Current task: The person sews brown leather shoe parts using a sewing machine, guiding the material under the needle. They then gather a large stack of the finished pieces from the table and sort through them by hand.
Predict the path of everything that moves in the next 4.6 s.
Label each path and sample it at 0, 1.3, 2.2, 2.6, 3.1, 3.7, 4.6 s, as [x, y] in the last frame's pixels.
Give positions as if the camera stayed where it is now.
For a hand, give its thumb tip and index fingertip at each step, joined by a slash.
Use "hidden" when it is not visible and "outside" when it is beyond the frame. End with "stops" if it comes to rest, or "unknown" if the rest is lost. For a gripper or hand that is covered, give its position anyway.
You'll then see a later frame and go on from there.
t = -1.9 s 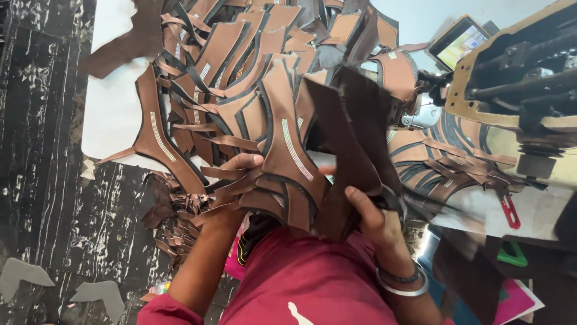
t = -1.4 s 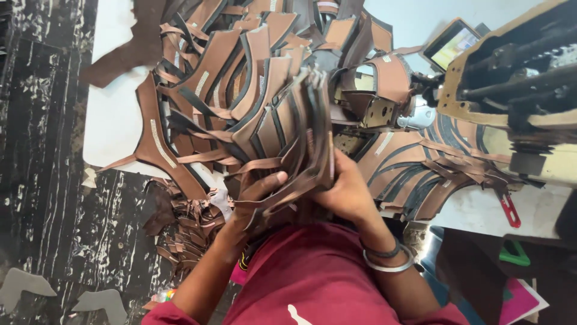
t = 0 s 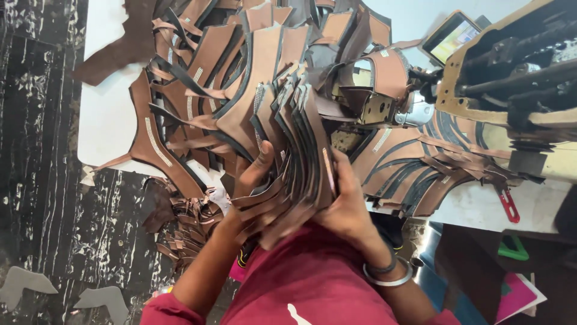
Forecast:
stack of brown leather shoe uppers: [284, 149] [309, 142] [311, 140] [319, 136] [299, 138] [310, 146] [392, 243]
left hand: [262, 142]/[271, 129] [297, 186]/[274, 136] [278, 172]/[270, 134] [277, 161]/[268, 123] [291, 175]/[292, 144] [309, 190]/[276, 130] [396, 274]/[409, 260]
right hand: [299, 196]/[326, 143] [329, 169]/[332, 139] [348, 204]/[341, 182] [332, 186]/[327, 156] [301, 191]/[311, 138] [304, 194]/[309, 143] [397, 275]/[410, 195]

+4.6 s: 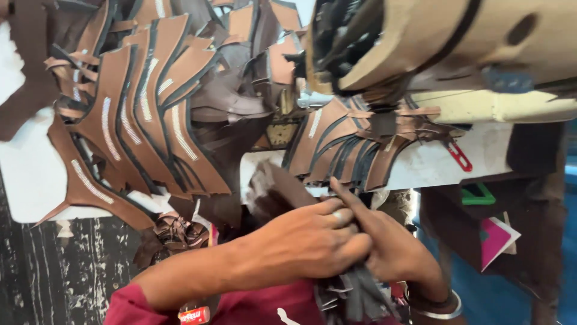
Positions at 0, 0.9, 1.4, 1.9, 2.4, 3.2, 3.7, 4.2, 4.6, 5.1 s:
stack of brown leather shoe uppers: [316, 235] [483, 197] [456, 193] [413, 172] [388, 165] [377, 166] [373, 140] stops
stack of brown leather shoe uppers: [140, 117] [140, 117] [140, 117] [140, 117] [140, 117] [140, 117] [140, 117] [140, 117] [140, 117] [179, 110]
Y-shaped brown leather upper with white stripe: [84, 183] [84, 183] [84, 183] [84, 183] [84, 183] [84, 183] [84, 183] [116, 185] [97, 186] [134, 96]
left hand: [339, 260]/[347, 244] [380, 140]/[391, 129] [378, 147]/[373, 137] [393, 178]/[380, 144] [349, 152]/[344, 148] [363, 149]/[363, 131] [127, 182]/[102, 193] [136, 198]/[76, 208] [129, 202]/[63, 216] [133, 133]/[112, 143]
right hand: [351, 259]/[342, 179] [469, 246]/[437, 197] [428, 229]/[416, 184] [404, 183]/[399, 172] [412, 154]/[410, 141] [377, 150]/[400, 130] [280, 203]/[278, 160] [205, 161]/[218, 115] [219, 147]/[214, 114] [206, 152]/[208, 115]

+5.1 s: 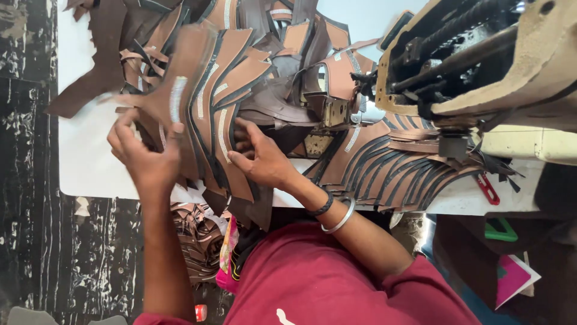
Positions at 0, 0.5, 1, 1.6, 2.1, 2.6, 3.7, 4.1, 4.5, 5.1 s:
stack of brown leather shoe uppers: [212, 113] [221, 120] [236, 136] [252, 141] [258, 137] [269, 151] [259, 150] [277, 142] [275, 149] [259, 149]
left hand: [167, 129]/[145, 135] [217, 149]/[166, 117] [169, 160]/[148, 142] [241, 178]/[251, 160] [267, 189]/[264, 175] [259, 183]/[251, 169] [265, 169]/[252, 172] [281, 200]/[273, 177] [277, 208]/[271, 178] [242, 194]/[234, 161]
right hand: [231, 156]/[238, 122] [220, 151]/[226, 128] [249, 159]/[247, 130] [275, 186]/[283, 148] [284, 180]/[298, 145] [316, 182]/[312, 178] [309, 165]/[316, 148] [278, 175]/[290, 132] [296, 170]/[295, 145] [306, 186]/[300, 166]

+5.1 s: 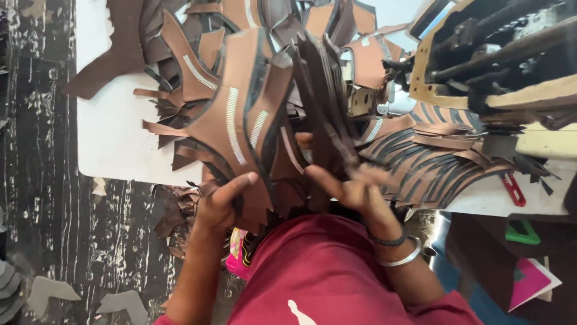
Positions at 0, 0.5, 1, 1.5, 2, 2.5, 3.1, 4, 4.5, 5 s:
stack of brown leather shoe uppers: [266, 131] [242, 128] [309, 127] [311, 140] [297, 139] [292, 143] [294, 144] [290, 150] [299, 145] [322, 214]
left hand: [248, 179]/[240, 144] [217, 177]/[214, 156] [293, 205]/[286, 178] [291, 179]/[271, 119] [291, 193]/[268, 153] [287, 176]/[285, 157] [307, 176]/[310, 145] [314, 202]/[326, 183] [318, 192]/[316, 179] [302, 210]/[327, 188]
right hand: [317, 171]/[310, 150] [298, 184]/[323, 129] [329, 172]/[325, 158] [316, 183]/[310, 162] [292, 195]/[304, 142] [300, 199]/[306, 142] [300, 193]/[307, 141] [299, 225]/[287, 166] [298, 218]/[319, 137] [355, 278]/[369, 211]

